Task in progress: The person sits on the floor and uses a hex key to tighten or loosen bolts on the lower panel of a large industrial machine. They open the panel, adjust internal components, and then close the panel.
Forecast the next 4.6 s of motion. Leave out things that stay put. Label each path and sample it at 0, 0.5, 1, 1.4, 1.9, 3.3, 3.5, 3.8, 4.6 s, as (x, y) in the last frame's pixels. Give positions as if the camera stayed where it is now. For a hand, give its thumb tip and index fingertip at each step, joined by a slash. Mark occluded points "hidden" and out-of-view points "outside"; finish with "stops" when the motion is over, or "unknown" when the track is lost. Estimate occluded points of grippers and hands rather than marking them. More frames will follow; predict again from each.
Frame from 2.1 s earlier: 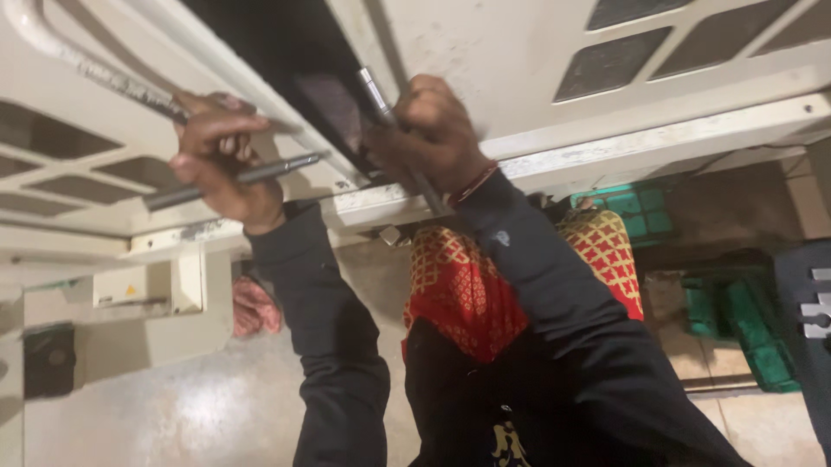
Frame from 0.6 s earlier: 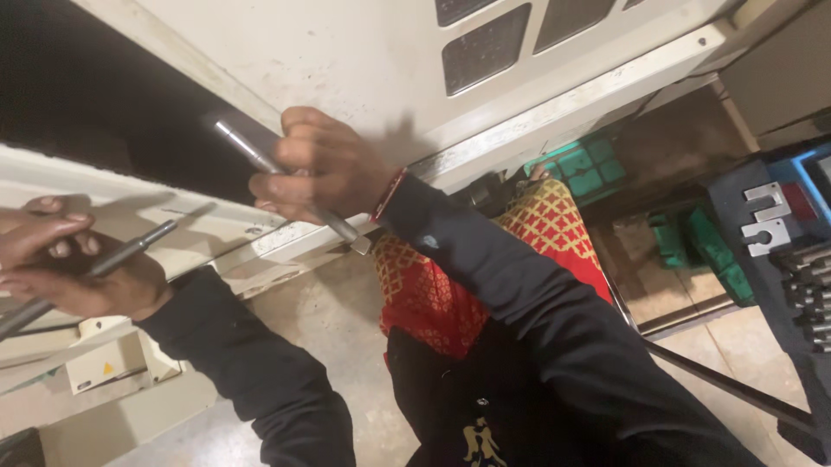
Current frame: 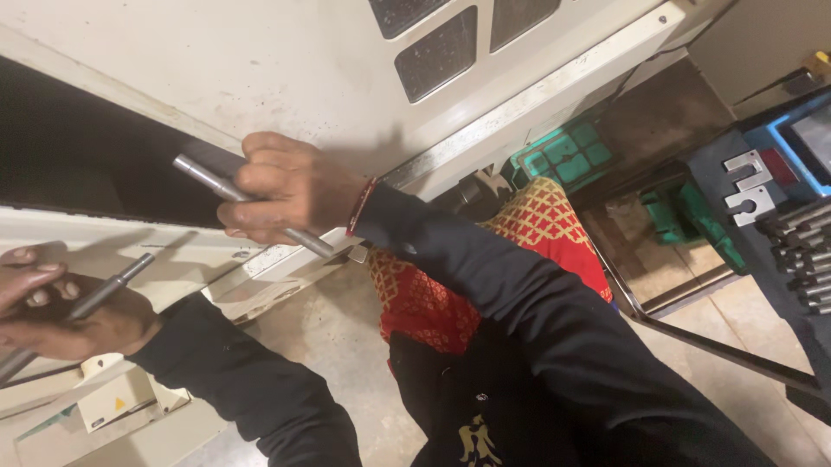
cream sliding machine door with warning label: (71, 266) (75, 269) (64, 266) (60, 267) (66, 269) (33, 270) (28, 268) (22, 269) outside
cream sliding machine door with windows: (338, 71) (329, 64) (333, 67) (334, 59) (333, 60) (347, 76) (348, 77) (353, 80) (364, 75)
left hand: (39, 280)/outside (33, 284)/(17, 283) (15, 323)/(7, 288) (45, 280)/outside (54, 295)/outside (34, 310)/outside (24, 318)/(10, 295) outside/(51, 277) (2, 324)/(60, 273)

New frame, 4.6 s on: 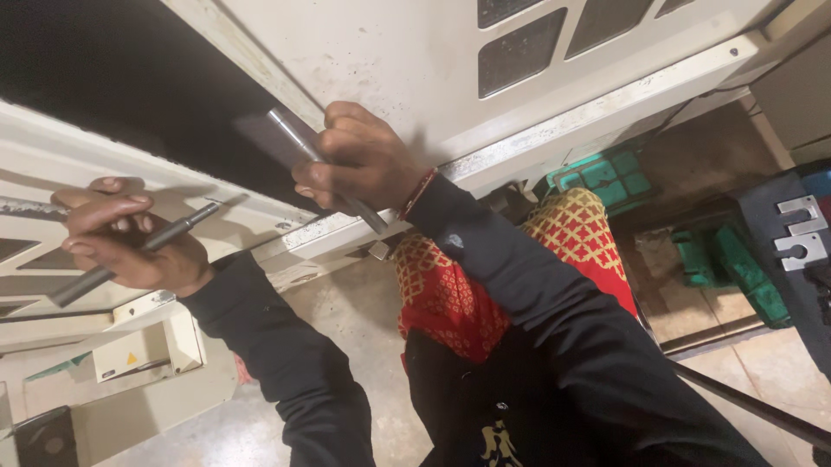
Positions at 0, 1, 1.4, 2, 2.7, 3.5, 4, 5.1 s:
cream sliding machine door with warning label: (71, 208) (37, 216) (9, 218) outside outside outside outside outside
cream sliding machine door with windows: (441, 65) (457, 71) (450, 80) (419, 30) (336, 3) outside outside outside
steel rod with stepped end: (136, 254) (142, 250) (147, 247) (154, 242) (137, 254) outside outside (79, 99)
steel rod: (327, 171) (333, 166) (338, 164) (359, 167) (405, 161) (684, 65) hidden (324, 213)
left hand: (73, 250)/(128, 213) (81, 246)/(139, 204) (86, 243)/(150, 202) (106, 239)/(171, 196) (95, 243)/(178, 222) outside outside (85, 70)/(45, 51)
right hand: (296, 189)/(300, 176) (306, 175)/(310, 171) (315, 179)/(308, 169) (331, 183)/(329, 168) (372, 177)/(381, 166) (688, 30)/(650, 26) (717, 31)/outside (311, 211)/(311, 204)

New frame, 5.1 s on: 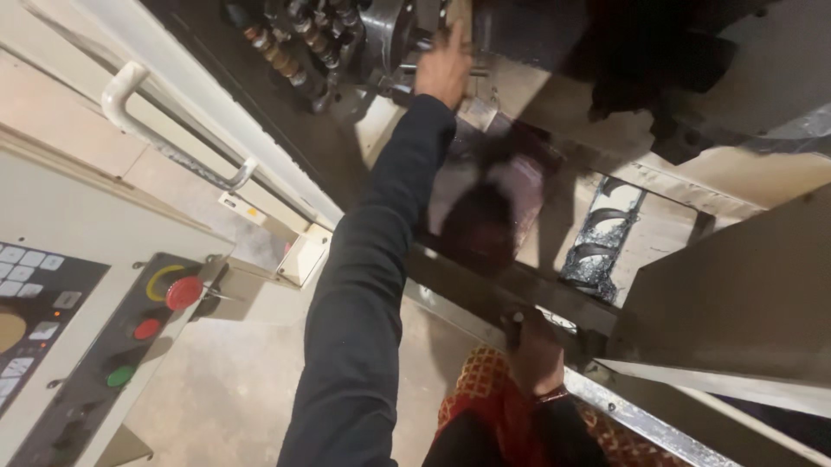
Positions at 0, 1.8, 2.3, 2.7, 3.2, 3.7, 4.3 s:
steel rod with stepped end: (444, 69) (421, 272) (422, 274) (414, 260) (431, 267) (788, 446) outside
steel rod: (517, 331) hidden hidden hidden (494, 361) outside outside
left hand: (473, 56)/(465, 21) (438, 278)/(435, 250) (441, 281)/(437, 250) (438, 265)/(435, 245) (445, 270)/(447, 262) outside/(828, 443) outside

